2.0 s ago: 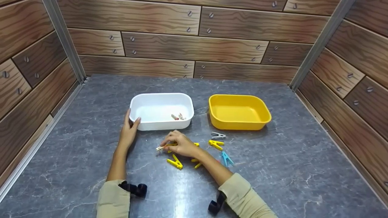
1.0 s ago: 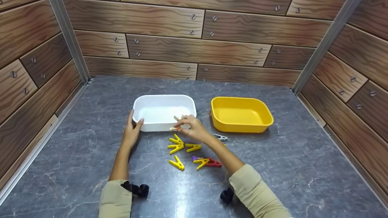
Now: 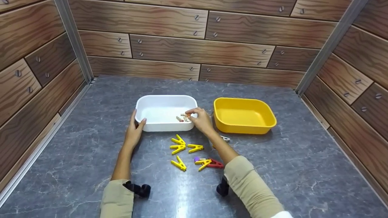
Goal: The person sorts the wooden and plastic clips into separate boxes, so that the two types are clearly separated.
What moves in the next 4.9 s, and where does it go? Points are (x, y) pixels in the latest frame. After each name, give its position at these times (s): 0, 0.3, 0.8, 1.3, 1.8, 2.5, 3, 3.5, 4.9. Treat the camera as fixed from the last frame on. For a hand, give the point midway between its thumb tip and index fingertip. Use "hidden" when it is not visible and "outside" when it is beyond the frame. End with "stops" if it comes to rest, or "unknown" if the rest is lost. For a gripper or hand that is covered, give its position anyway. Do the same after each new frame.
small wooden clip with purple decoration: (199, 159) (199, 159) (199, 159) (199, 159) (199, 159) (199, 159) (199, 159) (198, 160) (198, 150)
right hand: (193, 118) (194, 118) (194, 118) (194, 119) (194, 118) (200, 130) (204, 154) (205, 159) (204, 152)

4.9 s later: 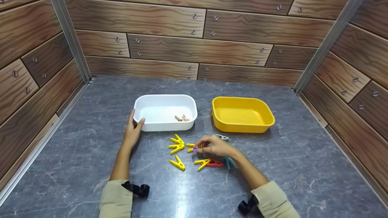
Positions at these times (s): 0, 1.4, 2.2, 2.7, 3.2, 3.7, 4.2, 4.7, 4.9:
small wooden clip with purple decoration: (196, 150) (191, 122) (186, 114) (185, 112) (182, 113) (182, 114) (181, 120) stops
right hand: (203, 151) (196, 124) (192, 118) (190, 115) (189, 117) (189, 117) (190, 117) (216, 105) (239, 103)

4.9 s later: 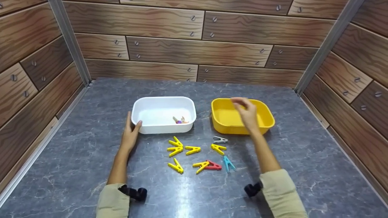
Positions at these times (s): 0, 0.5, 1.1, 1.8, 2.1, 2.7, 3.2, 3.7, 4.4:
yellow plastic clip: (177, 167) (177, 167) (177, 167) (178, 167) (178, 162) (188, 149) (209, 127) (215, 113) (224, 112)
left hand: (142, 119) (156, 128) (184, 164) (181, 166) (182, 163) (194, 150) (211, 130) (217, 117) (227, 116)
right hand: (238, 105) (277, 119) (277, 121) stops

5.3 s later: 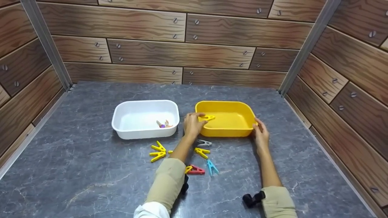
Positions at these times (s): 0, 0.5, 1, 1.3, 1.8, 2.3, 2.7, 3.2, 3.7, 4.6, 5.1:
yellow plastic clip: (208, 118) (208, 118) (208, 123) (208, 126) stops
yellow plastic clip: (189, 169) (189, 169) (189, 169) (189, 169) (189, 169) (189, 169) (189, 169) (189, 169) (185, 170) (190, 160) (198, 143)
left hand: (211, 121) (211, 120) (211, 120) (211, 120) (208, 126) (192, 151) (190, 170) (188, 175) (188, 174) (191, 163) (199, 148)

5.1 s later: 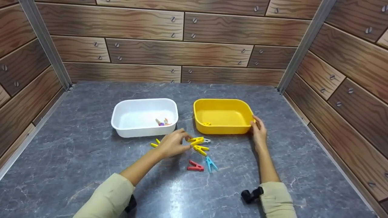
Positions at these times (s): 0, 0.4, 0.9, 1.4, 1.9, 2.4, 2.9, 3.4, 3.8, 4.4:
yellow plastic clip: (196, 140) (203, 125) (203, 115) (207, 115) (207, 114) (207, 113) (206, 116) (206, 122) stops
left hand: (198, 145) (203, 131) (206, 119) (209, 118) (208, 118) (208, 118) (209, 118) (209, 118) (208, 117) (209, 129)

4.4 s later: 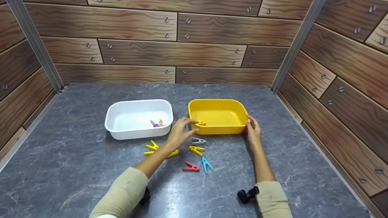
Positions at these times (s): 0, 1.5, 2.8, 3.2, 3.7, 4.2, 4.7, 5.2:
yellow plastic clip: (196, 150) (197, 150) (196, 142) (196, 133) (197, 121) (196, 116) (200, 117) (200, 118)
left hand: (204, 129) (200, 151) (198, 144) (198, 136) (198, 123) (198, 118) stops

